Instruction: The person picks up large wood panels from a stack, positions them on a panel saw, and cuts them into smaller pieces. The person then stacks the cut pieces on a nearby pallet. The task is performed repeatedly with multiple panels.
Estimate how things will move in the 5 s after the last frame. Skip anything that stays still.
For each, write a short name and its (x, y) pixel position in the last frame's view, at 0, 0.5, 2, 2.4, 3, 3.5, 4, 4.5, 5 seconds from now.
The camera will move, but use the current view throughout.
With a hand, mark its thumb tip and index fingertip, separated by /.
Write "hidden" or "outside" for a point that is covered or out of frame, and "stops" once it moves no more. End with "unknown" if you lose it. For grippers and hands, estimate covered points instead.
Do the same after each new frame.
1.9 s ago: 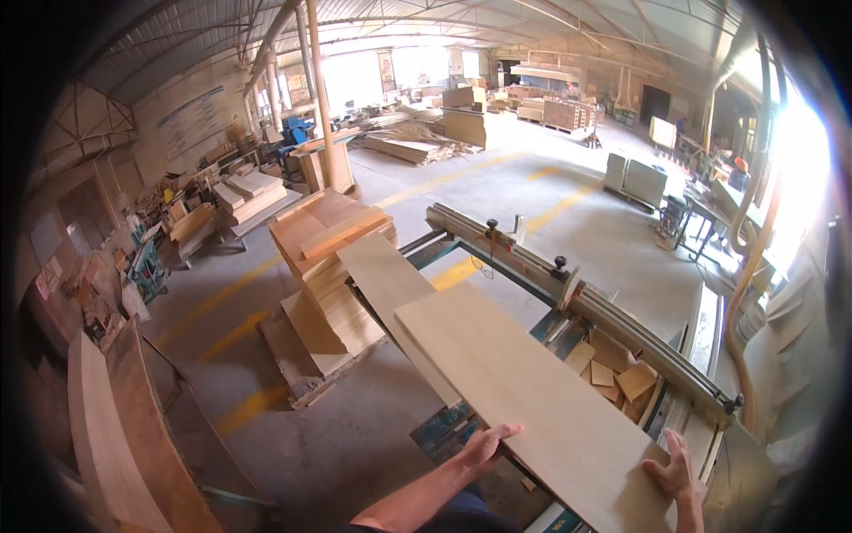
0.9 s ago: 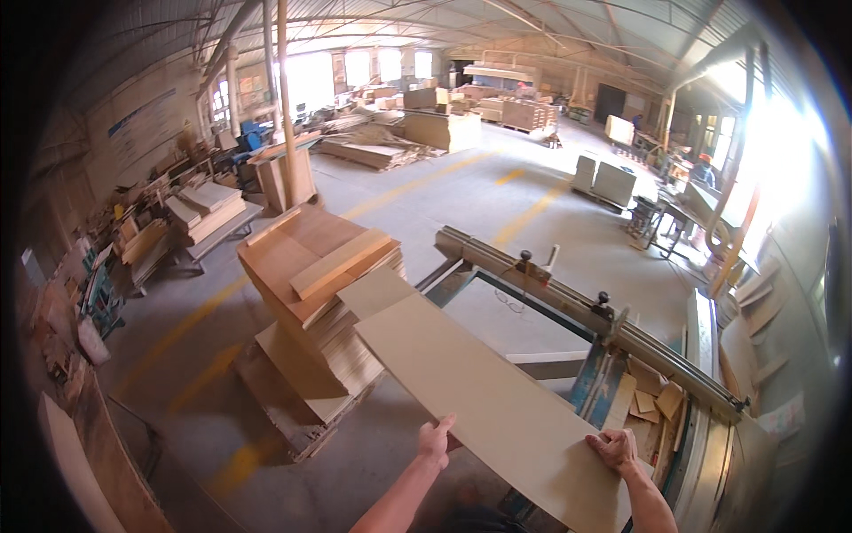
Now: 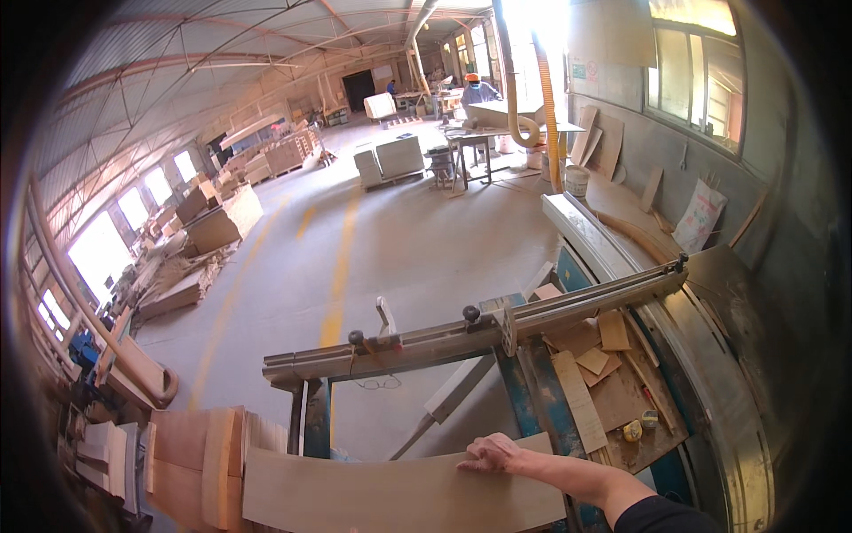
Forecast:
long pale plywood panels: (399, 496) (393, 494) (419, 485) (401, 490) (386, 492) (382, 497) (411, 492) (484, 472) (490, 477)
left hand: (352, 528)/outside (346, 531)/(356, 531) (393, 500)/(417, 468) (389, 494)/(409, 474) (373, 502)/(384, 499) (336, 500)/(301, 468) (315, 500)/(293, 482) (335, 494)/(326, 474) (335, 494)/(327, 474)
right hand: (458, 464)/(476, 456) (447, 471)/(453, 445) (555, 479)/(577, 451) (530, 492)/(551, 469) (537, 477)/(540, 469) (535, 486)/(545, 467) (522, 472)/(531, 467) (607, 462)/(662, 423) (610, 450)/(633, 421)

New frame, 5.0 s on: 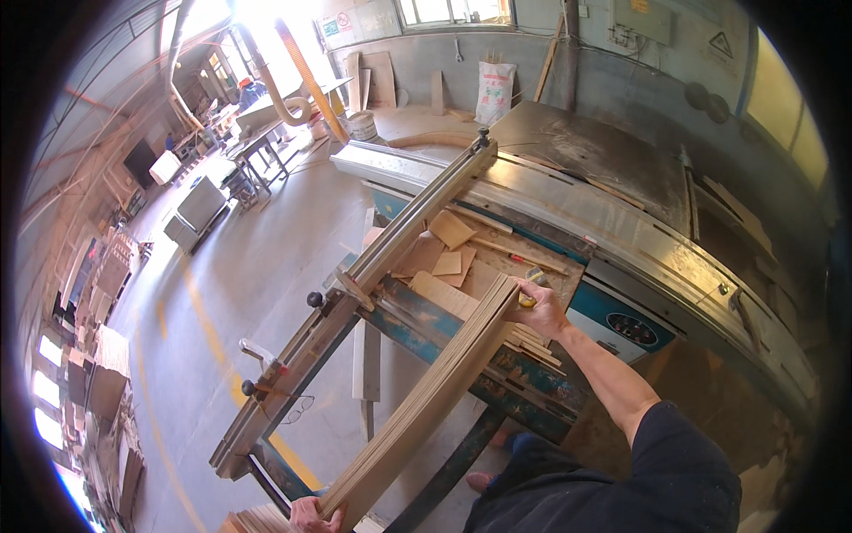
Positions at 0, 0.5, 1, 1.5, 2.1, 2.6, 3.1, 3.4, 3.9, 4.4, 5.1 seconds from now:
long pale plywood panels: (423, 404) (426, 408) (394, 455) (379, 473) (375, 473) (387, 484) outside outside outside outside outside
left hand: (339, 510)/(317, 499) (351, 500)/(328, 498) (361, 496)/(338, 495) (381, 502)/(387, 497) (373, 462)/(353, 483) (385, 525)/(369, 491) outside outside outside outside outside
right hand: (504, 313)/(507, 278) (506, 313)/(514, 270) (471, 341)/(470, 328) (482, 341)/(487, 313) (488, 338)/(493, 305) (503, 323)/(503, 287) (487, 397)/(466, 373) (470, 528)/(466, 494) outside outside outside

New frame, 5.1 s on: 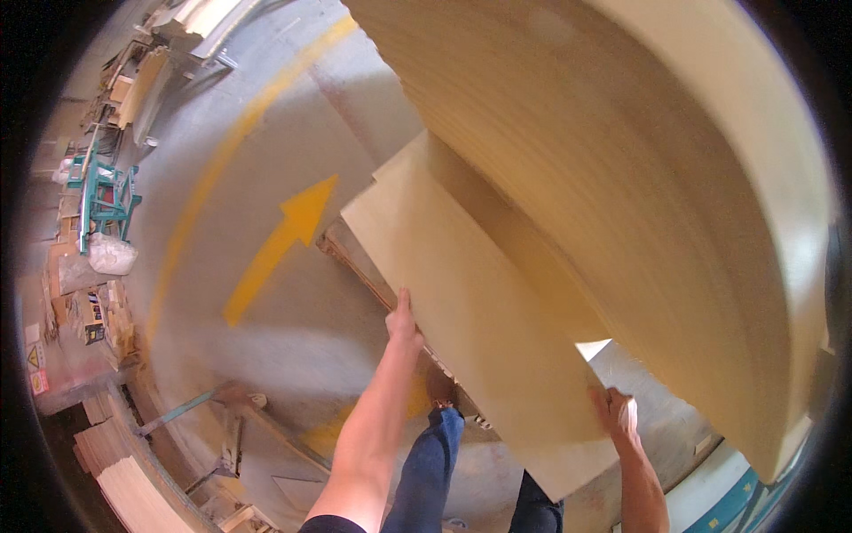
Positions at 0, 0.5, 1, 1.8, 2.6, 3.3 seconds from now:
long pale plywood panels: (479, 320) (478, 269) (481, 267) (498, 273) (499, 264) (499, 264)
left hand: (404, 288)/(417, 295) (443, 269)/(449, 276) (446, 275)/(451, 281) (471, 263)/(468, 265) (424, 486)/(412, 487) outside
right hand: (591, 391)/(603, 401) (569, 343)/(587, 330) (577, 377)/(585, 379) (588, 363)/(585, 366) (582, 408)/(586, 396) (647, 531)/(653, 519)

